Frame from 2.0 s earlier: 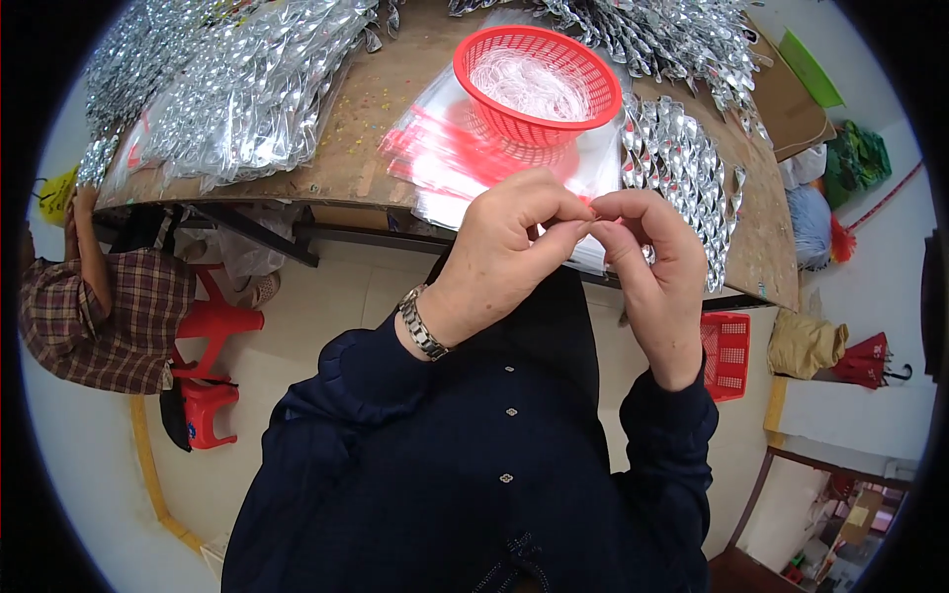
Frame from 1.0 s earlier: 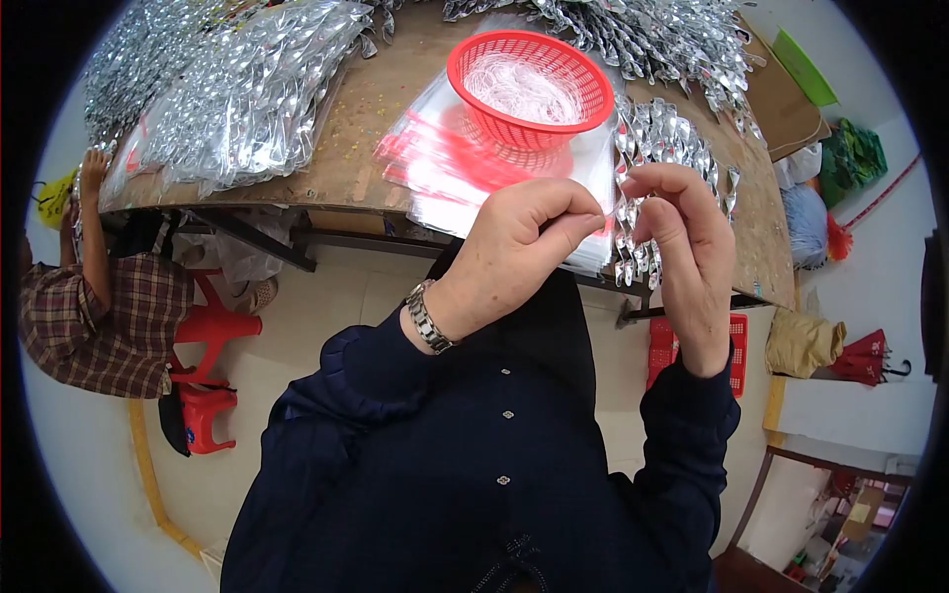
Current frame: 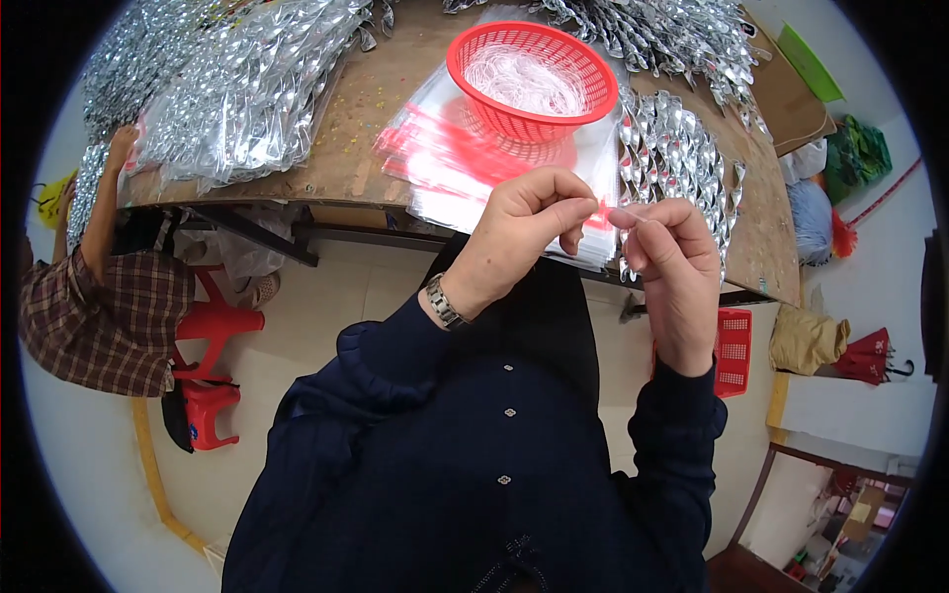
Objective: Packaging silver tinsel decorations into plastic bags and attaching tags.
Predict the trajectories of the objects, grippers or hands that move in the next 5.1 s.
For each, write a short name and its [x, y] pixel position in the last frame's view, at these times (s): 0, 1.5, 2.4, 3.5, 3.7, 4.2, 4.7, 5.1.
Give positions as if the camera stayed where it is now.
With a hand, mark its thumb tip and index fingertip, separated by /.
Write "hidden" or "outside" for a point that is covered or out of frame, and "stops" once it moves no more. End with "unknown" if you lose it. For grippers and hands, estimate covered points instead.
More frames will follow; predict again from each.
thin white string: [605, 209] [592, 241] [597, 242] [590, 237] [589, 237] [591, 239] [591, 241] [601, 245]
left hand: [587, 209]/[595, 207] [578, 225]/[590, 233] [588, 252]/[593, 259] [581, 242]/[589, 247] [581, 245]/[589, 249] [578, 248]/[580, 241] [579, 244]/[585, 249] [582, 249]/[588, 255]
right hand: [642, 227]/[636, 225] [601, 255]/[605, 253] [606, 242]/[603, 240] [602, 244]/[604, 237] [602, 245]/[604, 240] [605, 241]/[608, 238] [602, 243]/[601, 239] [635, 230]/[629, 228]

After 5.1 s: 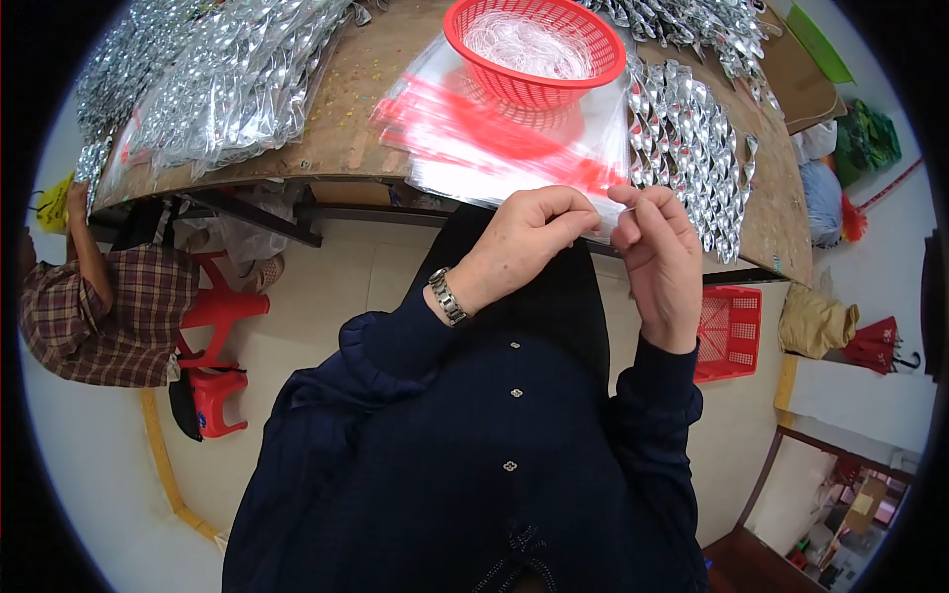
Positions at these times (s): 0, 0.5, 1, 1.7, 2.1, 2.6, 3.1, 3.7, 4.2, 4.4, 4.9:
silver spiral decoration: hidden hidden hidden [593, 254] [663, 233] [672, 171] hidden hidden hidden hidden hidden
thin white string: [612, 215] [654, 208] [643, 237] [642, 154] hidden hidden hidden hidden hidden hidden hidden
silver spiral decoration: [747, 179] [747, 179] [747, 179] [747, 179] [747, 179] [747, 179] [744, 175] [745, 143] [672, 141] hidden hidden
left hand: [592, 219]/[598, 226] [564, 211]/[565, 224] [588, 234]/[586, 251] [682, 111]/[689, 137] [674, 146]/[671, 96] [649, 214]/[662, 166] [636, 215]/[657, 173] [638, 215]/[651, 172] [645, 219]/[662, 165] [639, 219]/[662, 162] [637, 219]/[663, 163]
right hand: [648, 200]/[641, 197] [763, 202]/[761, 195] [714, 211]/[719, 181] [606, 256]/[594, 243] [694, 163]/[690, 168] [669, 111]/[676, 108] [747, 175]/[758, 181] [750, 155]/[752, 150] [670, 141]/[676, 130] [716, 141]/[727, 133] [734, 181]/[746, 167]

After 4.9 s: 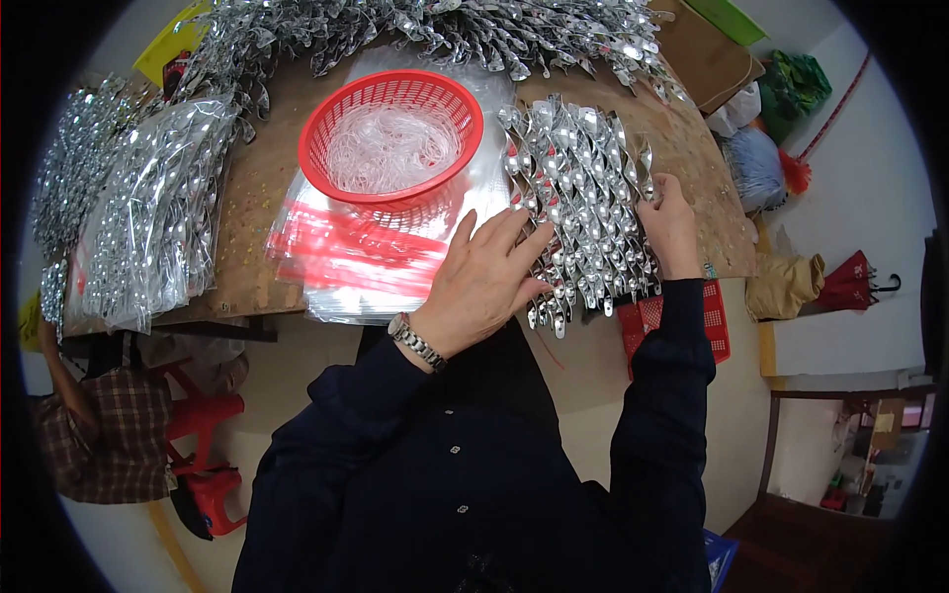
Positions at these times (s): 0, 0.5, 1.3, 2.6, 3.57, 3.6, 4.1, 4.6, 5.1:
red plastic basket of white strings: [390, 142] [390, 142] [390, 142] [390, 142] [371, 131] [366, 131] [341, 131] [324, 118] [314, 122]
clear plastic bag with red strip: hidden hidden hidden hidden [401, 221] [401, 221] [401, 221] [401, 221] [393, 159]
silver spiral decoration: [647, 190] [641, 158] [609, 197] hidden hidden hidden hidden hidden hidden
left hand: [537, 286]/[550, 223] [540, 285]/[546, 228] [541, 283]/[549, 223] [434, 270]/[439, 224] [356, 190]/[349, 182] [354, 189]/[347, 180] [331, 183]/[326, 170] [318, 172]/[311, 163] [310, 173]/[300, 166]
right hand: [646, 200]/[658, 179] [640, 195]/[649, 165] [607, 200]/[619, 172] [522, 233]/[524, 219] [422, 260]/[427, 237] [422, 258]/[429, 233] [415, 268]/[419, 230] [375, 217]/[374, 179] [378, 225]/[385, 197]

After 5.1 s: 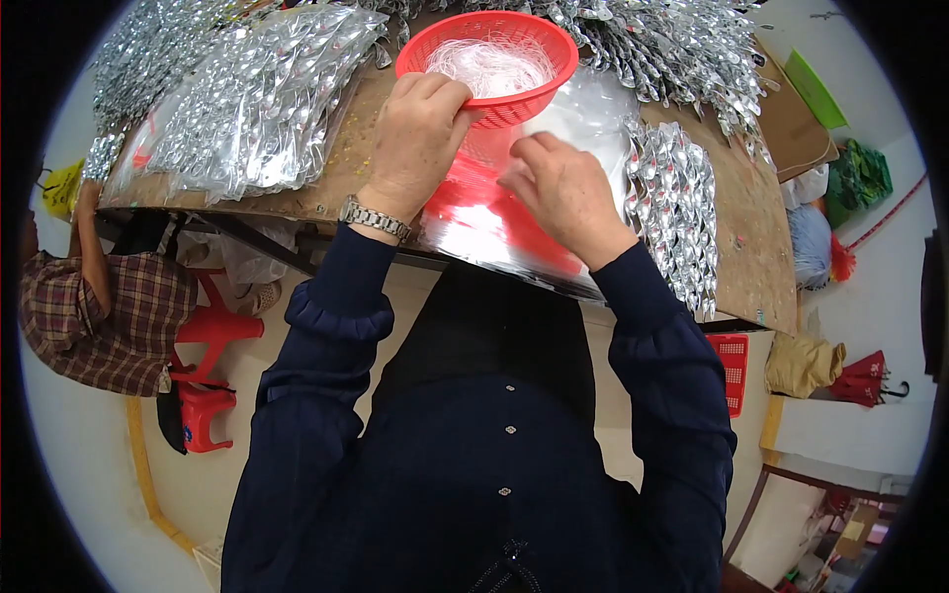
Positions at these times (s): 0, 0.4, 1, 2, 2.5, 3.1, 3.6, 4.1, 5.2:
red plastic basket of white strings: [488, 67] [483, 64] [495, 79] [516, 99] [529, 105] stops
clear plastic bag with red strip: [546, 127] [546, 122] [557, 132] [657, 113] [788, 139] [818, 382] [718, 430] [653, 379] [636, 394]
left hand: [470, 110]/[465, 99] [467, 107]/[461, 96] [476, 122]/[474, 113] [501, 146]/[500, 136] [523, 151]/[526, 109] [684, 443]/[747, 384] [655, 464]/[699, 427] [637, 320]/[636, 323] [621, 331]/[635, 322]
right hand: [511, 180]/[524, 159] [548, 164]/[552, 129] [585, 167]/[593, 162] [787, 169]/[785, 151] [899, 268]/[896, 240] [884, 477]/[890, 454] [807, 470]/[801, 475] [728, 382]/[726, 373] [718, 353]/[709, 358]

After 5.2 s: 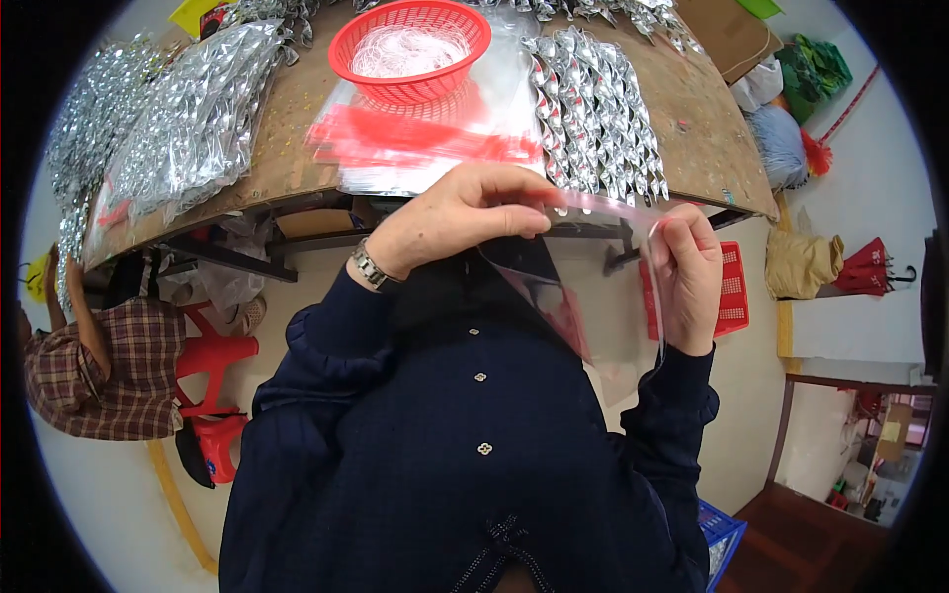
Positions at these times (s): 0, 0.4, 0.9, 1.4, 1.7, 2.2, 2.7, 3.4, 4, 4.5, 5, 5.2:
clear plastic bag with red strip: [586, 282] [591, 271] [569, 259] [553, 265] [610, 275] [583, 285] [559, 306] [563, 298] [618, 297] [593, 271] [601, 252] [602, 246]
left hand: [541, 212]/[558, 203] [565, 218]/[563, 227] [574, 214]/[579, 232] [573, 218]/[578, 236] [566, 246]/[563, 248] [554, 222]/[556, 227] [553, 219]/[551, 225] [542, 216]/[542, 228] [539, 278]/[535, 271] [539, 229]/[529, 236] [542, 206]/[535, 209] [553, 202]/[540, 203]
right hand: [669, 219]/[661, 228] [655, 214]/[650, 206] [580, 272]/[580, 243] [579, 276]/[578, 260] [636, 244]/[657, 203] [591, 281]/[571, 245] [545, 292]/[548, 258] [599, 367]/[602, 306] [691, 262]/[685, 261] [656, 244]/[651, 248] [663, 217]/[660, 222] [666, 213]/[663, 219]

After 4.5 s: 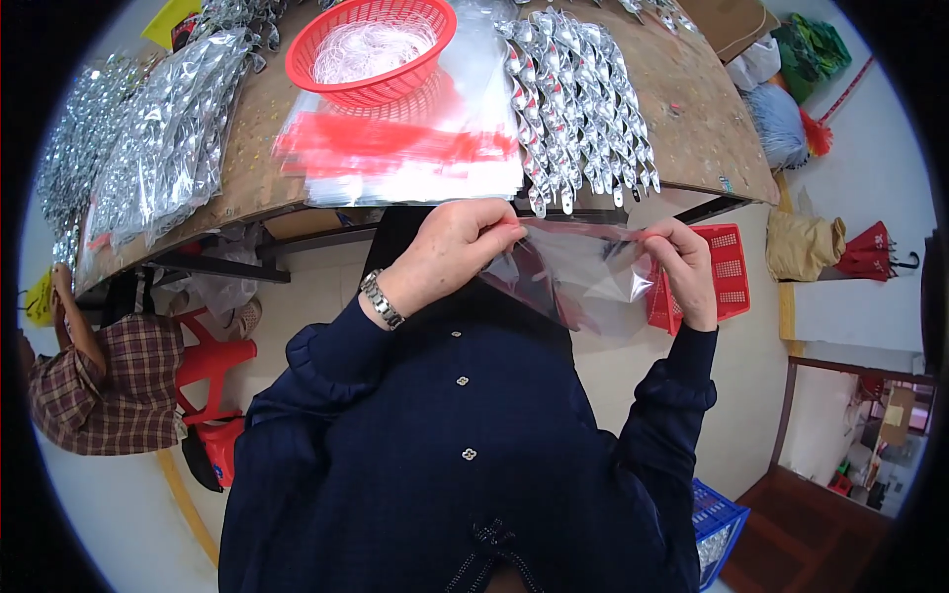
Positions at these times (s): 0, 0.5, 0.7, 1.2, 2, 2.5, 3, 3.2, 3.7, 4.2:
clear plastic bag with red strip: [578, 273] [587, 252] [588, 244] [596, 234] [598, 227] [594, 225] [591, 211] [590, 203] [586, 188] [586, 180]
left hand: [517, 232]/[507, 239] [520, 206]/[513, 210] [531, 201]/[519, 202] [542, 196]/[530, 196] [548, 178]/[539, 174] [548, 166]/[542, 162] [542, 139]/[533, 132] [539, 134]/[532, 129] [532, 110]/[527, 109] [527, 100]/[523, 97]
right hand: [647, 240]/[642, 244] [655, 210]/[652, 215] [659, 205]/[655, 211] [665, 193]/[659, 194] [666, 177]/[663, 179] [668, 167]/[667, 172] [657, 138]/[656, 143] [655, 131]/[654, 138] [653, 125]/[652, 126] [648, 113]/[648, 117]

